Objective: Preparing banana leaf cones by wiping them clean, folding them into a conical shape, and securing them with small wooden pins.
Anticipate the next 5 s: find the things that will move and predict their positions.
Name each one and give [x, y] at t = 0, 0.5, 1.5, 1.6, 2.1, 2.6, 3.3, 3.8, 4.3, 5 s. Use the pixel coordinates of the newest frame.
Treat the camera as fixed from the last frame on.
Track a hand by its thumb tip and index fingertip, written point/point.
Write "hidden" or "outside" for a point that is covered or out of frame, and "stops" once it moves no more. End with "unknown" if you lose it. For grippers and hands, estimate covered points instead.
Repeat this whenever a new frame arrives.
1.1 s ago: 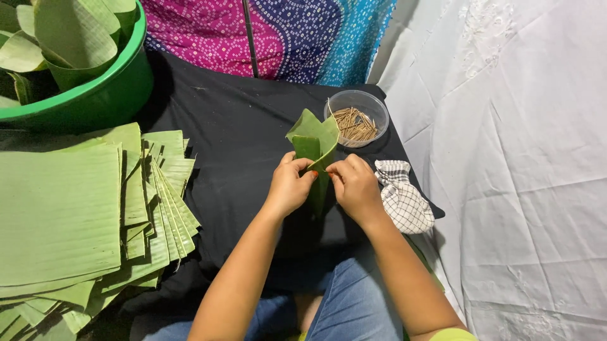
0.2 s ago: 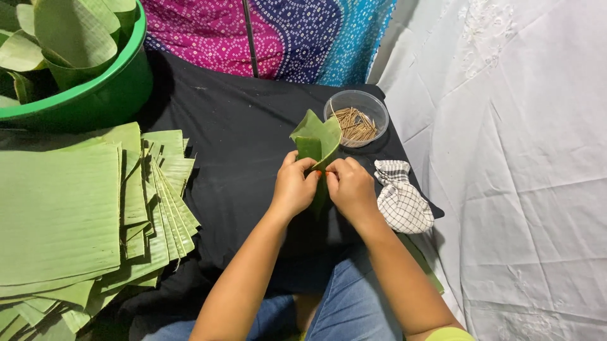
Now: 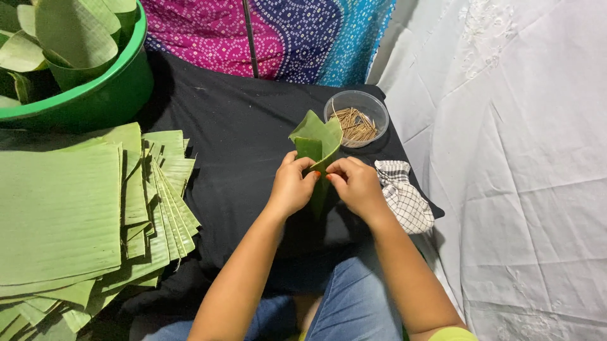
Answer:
banana leaf cone: [318, 156] [319, 160] [322, 164] [322, 164] [322, 163] [323, 161] [321, 160] [231, 148] [18, 35] [19, 29]
small wooden pin: hidden hidden [328, 177] [327, 176] [325, 176] [329, 173] [330, 168] [260, 164] hidden hidden
left hand: [315, 174]/[320, 171] [315, 177]/[320, 173] [314, 183]/[322, 180] [312, 182]/[322, 181] [313, 181]/[321, 179] [315, 179]/[322, 177] [312, 173]/[320, 167] [246, 174]/[223, 149] [104, 106]/[44, 60] [76, 86]/[67, 72]
right hand: [332, 178]/[331, 174] [337, 175]/[333, 173] [329, 176]/[328, 177] [327, 177]/[326, 177] [329, 178]/[328, 177] [332, 171]/[334, 172] [317, 194]/[340, 145] [254, 192]/[270, 134] [119, 85]/[132, 49] [77, 69]/outside

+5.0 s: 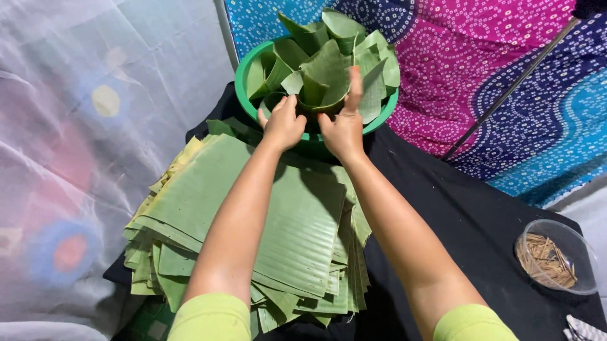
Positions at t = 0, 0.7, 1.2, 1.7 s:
banana leaf cone: [324, 85] [310, 99] stops
left hand: [303, 118]/[300, 104] [290, 128]/[288, 113] [238, 230]/[226, 209] [237, 240]/[222, 221]
right hand: [321, 112]/[359, 66] [305, 120]/[317, 117] [336, 174]/[341, 154] [314, 238]/[334, 205]

